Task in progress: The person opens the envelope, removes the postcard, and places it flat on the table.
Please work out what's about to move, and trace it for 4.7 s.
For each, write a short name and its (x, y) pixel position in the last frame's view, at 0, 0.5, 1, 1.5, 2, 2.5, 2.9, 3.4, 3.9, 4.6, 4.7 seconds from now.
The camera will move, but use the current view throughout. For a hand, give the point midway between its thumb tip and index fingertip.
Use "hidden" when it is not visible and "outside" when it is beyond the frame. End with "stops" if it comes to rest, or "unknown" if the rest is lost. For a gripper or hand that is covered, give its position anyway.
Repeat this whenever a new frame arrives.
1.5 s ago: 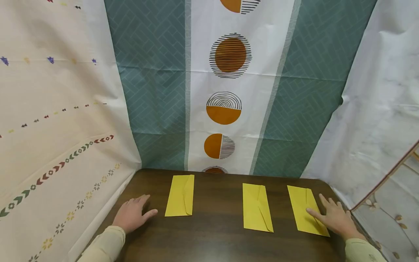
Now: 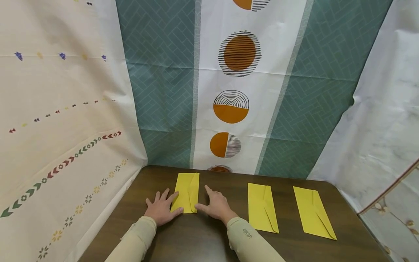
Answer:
right hand: (199, 196) (194, 200) (193, 202) (194, 204) (194, 205) (193, 202) stops

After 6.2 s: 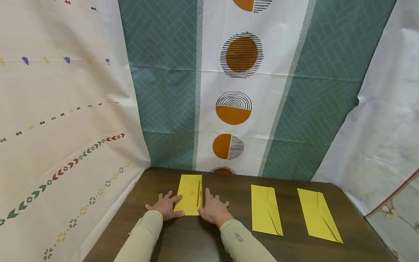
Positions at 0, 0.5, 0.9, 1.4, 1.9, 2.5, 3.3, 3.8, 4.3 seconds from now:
right hand: (203, 199) (203, 200) (203, 203) (204, 204) (203, 204) (203, 205) (206, 196) (196, 185) (200, 187)

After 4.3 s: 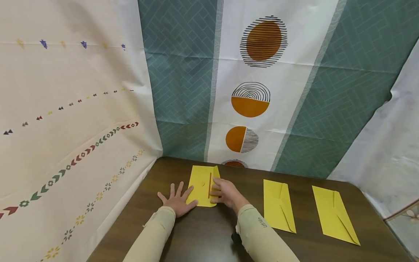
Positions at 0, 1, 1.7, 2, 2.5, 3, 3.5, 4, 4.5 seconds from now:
right hand: (212, 180) (209, 185) (212, 187) (214, 187) (208, 189) stops

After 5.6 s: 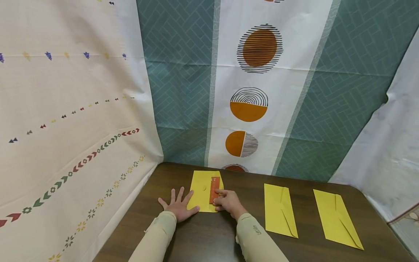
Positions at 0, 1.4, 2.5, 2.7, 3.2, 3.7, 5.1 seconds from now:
right hand: (212, 196) (214, 196) (216, 197) (217, 197) (217, 197) (219, 198) (225, 199)

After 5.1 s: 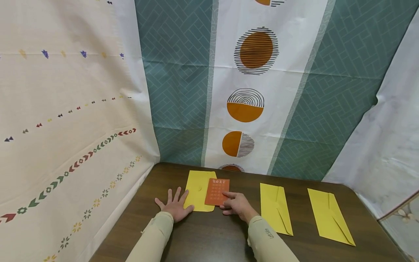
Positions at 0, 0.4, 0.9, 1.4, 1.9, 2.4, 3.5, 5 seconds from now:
orange postcard: (217, 192) (222, 193) (229, 192) (224, 193) stops
yellow envelope: (275, 208) (275, 208) (275, 208) (275, 208) (275, 208) (275, 208) (274, 208) (246, 200)
left hand: (189, 199) (189, 199) (189, 199) (189, 199) (189, 199) (189, 199) (234, 218) (240, 230)
right hand: (222, 199) (226, 199) (234, 199) (228, 199) (223, 200) (236, 197) (280, 210) (255, 203)

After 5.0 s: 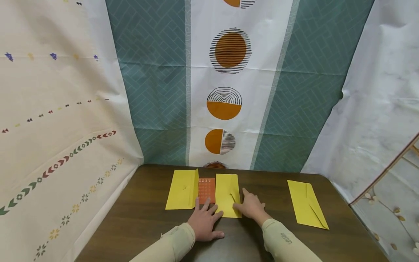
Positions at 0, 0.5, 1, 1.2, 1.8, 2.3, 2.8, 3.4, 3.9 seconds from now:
right hand: (237, 198) (246, 198) (245, 195) (244, 196) (239, 194) (240, 194) (236, 196) stops

